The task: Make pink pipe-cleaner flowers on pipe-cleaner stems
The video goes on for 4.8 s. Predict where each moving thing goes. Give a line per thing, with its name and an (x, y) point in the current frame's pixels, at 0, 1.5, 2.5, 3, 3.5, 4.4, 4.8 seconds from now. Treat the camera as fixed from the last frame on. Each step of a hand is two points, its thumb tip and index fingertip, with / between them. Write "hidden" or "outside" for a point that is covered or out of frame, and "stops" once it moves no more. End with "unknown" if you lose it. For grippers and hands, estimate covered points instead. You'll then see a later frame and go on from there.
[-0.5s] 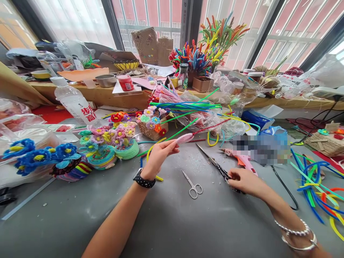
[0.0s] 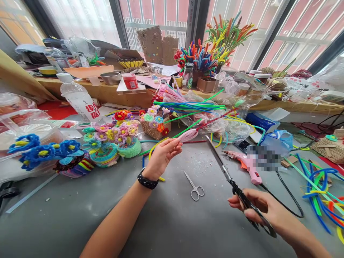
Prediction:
large black-handled scissors: (238, 191) (208, 188) (210, 189) (207, 191) (208, 191) (207, 187) (207, 185)
pink pipe-cleaner bundle on dark red stem: (188, 135) (197, 147) (198, 149) (197, 155) (198, 155) (194, 157) (193, 151)
left hand: (178, 141)/(178, 142) (190, 150)/(186, 153) (191, 154)/(188, 164) (191, 158)/(188, 167) (191, 158)/(187, 168) (191, 157)/(186, 167) (191, 156)/(186, 165)
right hand: (242, 214)/(233, 205) (209, 200)/(202, 198) (210, 205)/(204, 199) (204, 206)/(207, 210) (203, 204)/(207, 205) (203, 204)/(208, 202) (206, 200)/(206, 197)

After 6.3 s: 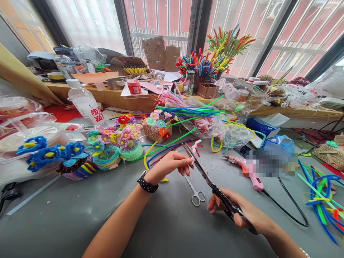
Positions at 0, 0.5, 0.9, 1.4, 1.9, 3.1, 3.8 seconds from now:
pink pipe-cleaner bundle on dark red stem: (196, 148) (198, 153) (192, 151) (199, 154) (199, 152) (200, 157) hidden
left hand: (194, 161)/(193, 170) (194, 163)/(190, 174) (193, 161)/(191, 170) (192, 162)/(190, 171) (192, 160)/(191, 169) (185, 152)/(185, 150) (192, 159)/(190, 160)
right hand: (239, 221)/(218, 209) (238, 218)/(221, 211) (229, 209)/(218, 207) (244, 226)/(221, 211) (226, 220)/(220, 211) (220, 204)/(223, 194) (191, 162)/(189, 156)

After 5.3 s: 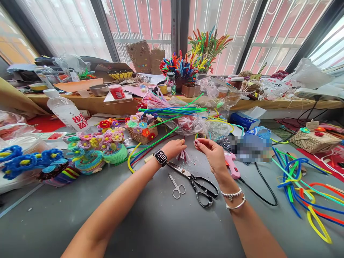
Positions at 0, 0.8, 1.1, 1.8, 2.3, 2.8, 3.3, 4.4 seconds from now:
pink pipe-cleaner bundle on dark red stem: (183, 154) (145, 133) (144, 133) (149, 134) (149, 134) (150, 134) (151, 134) (173, 150)
blue and white plastic packet: (257, 138) (257, 138) (257, 138) (253, 137) (231, 110) (219, 121) stops
small pink pipe-cleaner offcuts: (196, 143) (192, 145) (238, 126) hidden hidden hidden hidden hidden
left hand: (181, 149)/(183, 150) (152, 139)/(152, 138) (151, 139)/(151, 138) (154, 141)/(154, 141) (154, 141)/(154, 142) (156, 141)/(155, 142) (157, 141)/(157, 142) (177, 156)/(178, 158)
right hand: (198, 144)/(197, 140) (195, 146)/(196, 144) (238, 126)/(239, 125) (254, 132)/(255, 134) (236, 108)/(238, 109) (218, 122)/(220, 121) (227, 124)/(232, 116) (177, 151)/(179, 152)

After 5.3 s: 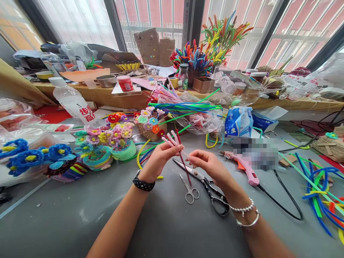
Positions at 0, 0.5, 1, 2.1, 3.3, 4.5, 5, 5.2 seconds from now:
pink pipe-cleaner bundle on dark red stem: (177, 147) (192, 154) (190, 154) (201, 146) (195, 153) (183, 163) (182, 172) (184, 167)
left hand: (183, 148)/(183, 149) (195, 156)/(195, 159) (193, 153)/(193, 158) (193, 153)/(192, 155) (186, 148)/(187, 146) (183, 149)/(183, 149) (184, 151)/(182, 153) (174, 140)/(176, 141)
right hand: (190, 158)/(190, 161) (197, 150)/(200, 154) (192, 158)/(191, 157) (202, 146)/(201, 149) (193, 154)/(196, 159) (182, 163)/(187, 169) (179, 173)/(185, 177) (183, 165)/(187, 169)

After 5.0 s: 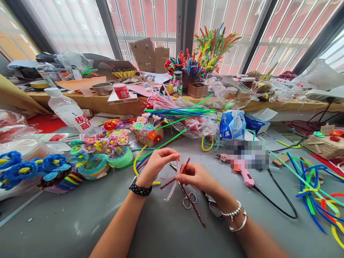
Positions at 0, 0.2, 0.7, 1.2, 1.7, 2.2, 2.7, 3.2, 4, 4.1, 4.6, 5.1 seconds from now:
pink pipe-cleaner bundle on dark red stem: (178, 177) (180, 172) (190, 156) (195, 152) (187, 159) (189, 157) (188, 154) (188, 154) (184, 156) (184, 155) (184, 155) (187, 157)
left hand: (179, 156)/(178, 158) (169, 145)/(171, 147) (185, 158)/(185, 159) (190, 169)/(189, 173) (178, 156)/(177, 159) (176, 151)/(177, 150) (185, 155)/(186, 157) (186, 157)/(189, 155) (184, 153)/(184, 157) (184, 153)/(184, 156) (184, 153)/(184, 156) (187, 157)/(188, 160)
right hand: (176, 178)/(182, 182) (179, 171)/(183, 174) (189, 156)/(190, 161) (195, 152)/(195, 156) (187, 160)/(189, 165) (187, 158)/(189, 162) (189, 156)/(188, 160) (191, 156)/(191, 157) (191, 163)/(188, 160) (191, 163)/(188, 160) (194, 161)/(191, 159) (193, 157)/(195, 155)

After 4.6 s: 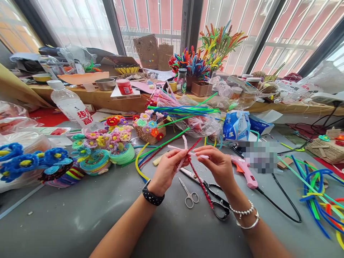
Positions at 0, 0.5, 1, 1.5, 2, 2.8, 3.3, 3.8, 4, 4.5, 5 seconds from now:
left hand: (188, 151)/(188, 154) (191, 155)/(192, 158) (191, 155)/(191, 157) (190, 154)/(192, 156) (189, 154)/(191, 156) (191, 155)/(192, 156) (190, 154)/(189, 157) (190, 155)/(190, 158) (191, 159)/(194, 159) (188, 154)/(187, 157) (190, 162)/(194, 158)

